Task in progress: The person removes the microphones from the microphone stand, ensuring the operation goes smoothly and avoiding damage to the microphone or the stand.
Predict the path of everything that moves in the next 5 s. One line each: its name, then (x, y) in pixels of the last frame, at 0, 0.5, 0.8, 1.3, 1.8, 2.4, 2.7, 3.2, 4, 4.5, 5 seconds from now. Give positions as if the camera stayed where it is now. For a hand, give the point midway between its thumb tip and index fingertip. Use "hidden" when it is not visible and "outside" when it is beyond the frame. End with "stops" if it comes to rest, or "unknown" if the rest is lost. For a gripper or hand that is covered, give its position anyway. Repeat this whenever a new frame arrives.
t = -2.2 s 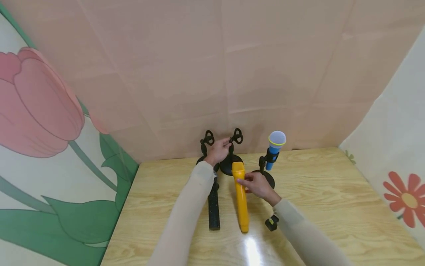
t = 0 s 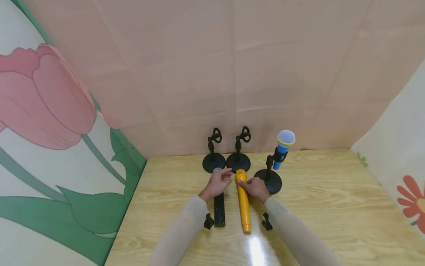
yellow microphone: (244, 201) (245, 201) (256, 212) stops
blue toy microphone: (282, 149) (282, 149) (282, 149) (282, 149) (282, 149) (281, 150) (282, 150) (281, 149) (282, 139) (283, 133) (287, 129)
left hand: (241, 173) (244, 173) (249, 170) (261, 167) (273, 160) (280, 157) stops
right hand: (250, 186) (254, 183) (260, 181) (281, 174) (297, 156) (291, 149) (289, 149) (289, 148) (290, 137) (291, 132) (296, 125)

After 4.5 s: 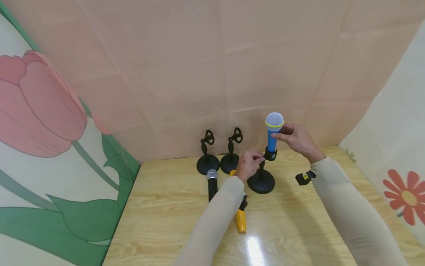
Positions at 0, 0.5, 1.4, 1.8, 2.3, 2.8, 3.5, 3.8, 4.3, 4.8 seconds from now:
blue toy microphone: (273, 133) (277, 128) (280, 138) (283, 143) (281, 161) (276, 185) (266, 202) stops
black microphone stand with square clip: (262, 171) (261, 170) (261, 169) (259, 167) (259, 162) (259, 159) (257, 155) stops
left hand: (273, 157) (272, 156) (271, 155) (270, 153) (269, 150) (267, 145) (268, 141) (269, 141) (270, 150) (260, 158)
right hand: (281, 131) (285, 124) (288, 136) (291, 142) (289, 158) (283, 177) (272, 196) stops

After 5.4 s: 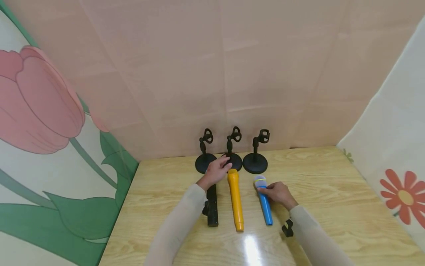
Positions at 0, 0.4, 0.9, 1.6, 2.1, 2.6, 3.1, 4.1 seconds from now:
left hand: (239, 161) (232, 161) (226, 163) (214, 168) (208, 172) (206, 175) (205, 177) (204, 178)

